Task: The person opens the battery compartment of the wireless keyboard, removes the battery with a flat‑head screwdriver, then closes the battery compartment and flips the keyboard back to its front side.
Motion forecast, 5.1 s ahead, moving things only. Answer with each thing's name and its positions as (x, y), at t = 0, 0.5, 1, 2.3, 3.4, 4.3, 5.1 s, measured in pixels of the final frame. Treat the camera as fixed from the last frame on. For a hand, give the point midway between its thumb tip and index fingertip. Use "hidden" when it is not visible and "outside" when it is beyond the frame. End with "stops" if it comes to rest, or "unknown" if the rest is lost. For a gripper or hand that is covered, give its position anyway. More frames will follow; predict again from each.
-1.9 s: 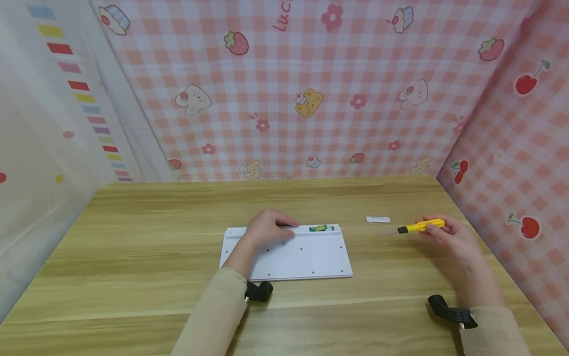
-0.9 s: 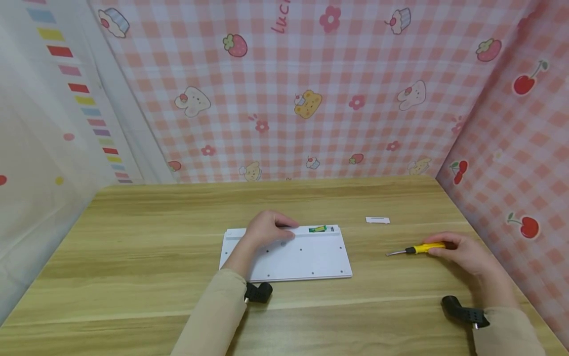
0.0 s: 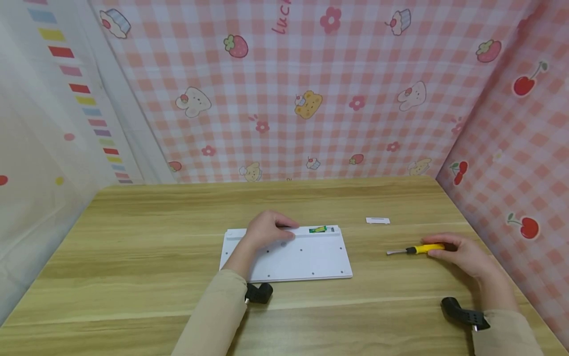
green and yellow battery: (318, 229) (318, 229) (318, 229) (318, 229) (326, 205) (326, 210) (326, 211)
right hand: (417, 243) (394, 222) (333, 222) (317, 225) (325, 202) (326, 208) (326, 208)

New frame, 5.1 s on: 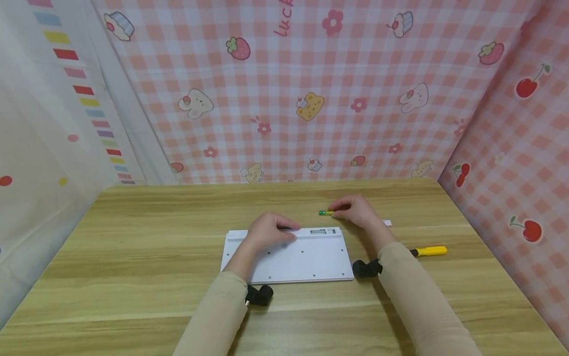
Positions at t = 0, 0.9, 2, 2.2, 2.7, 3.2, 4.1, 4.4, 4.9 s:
small white battery cover: (387, 222) (387, 222) (387, 222) (379, 223) (380, 223) (382, 222) (338, 225) (327, 228) (322, 231)
right hand: (328, 210) (360, 212) (371, 219) (371, 220) (373, 219) (377, 217) (337, 219) (326, 222) (321, 225)

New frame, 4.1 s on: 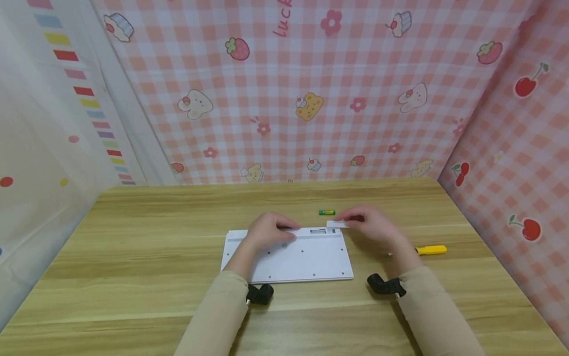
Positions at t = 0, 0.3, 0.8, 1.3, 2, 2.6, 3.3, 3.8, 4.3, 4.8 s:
small white battery cover: (338, 224) (326, 228) (322, 230) (322, 230) (322, 231) (322, 230) (322, 231) (323, 231) hidden hidden
left hand: (296, 230) (296, 230) (296, 230) (296, 229) (296, 230) (296, 230) (296, 229) (308, 235) (325, 251) (336, 252)
right hand: (337, 219) (326, 222) (321, 225) (321, 224) (321, 225) (319, 230) (320, 230) (328, 229) (336, 231) (347, 236)

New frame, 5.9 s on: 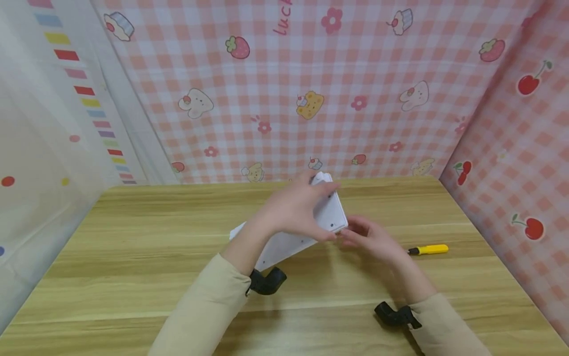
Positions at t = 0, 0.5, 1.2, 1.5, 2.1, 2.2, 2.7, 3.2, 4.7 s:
white wireless keyboard: (286, 223) (286, 209) (286, 193) (287, 190) (293, 192) (295, 192) (297, 191) (299, 197) (287, 245)
left hand: (335, 208) (316, 179) (278, 155) (272, 152) (267, 152) (263, 153) (244, 172) (244, 190) (232, 243)
right hand: (336, 225) (324, 222) (315, 222) (315, 220) (323, 217) (327, 213) (351, 198) (359, 194) (343, 231)

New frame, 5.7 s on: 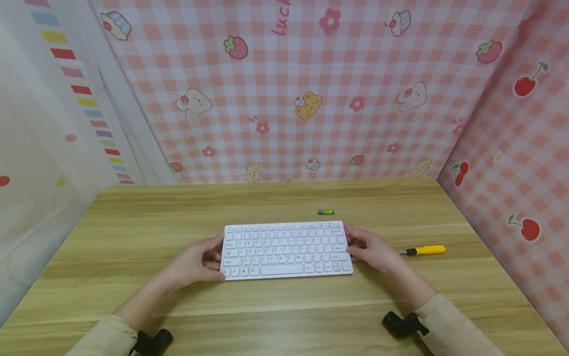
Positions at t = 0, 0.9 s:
left hand: (227, 250) (222, 237)
right hand: (339, 234) (346, 222)

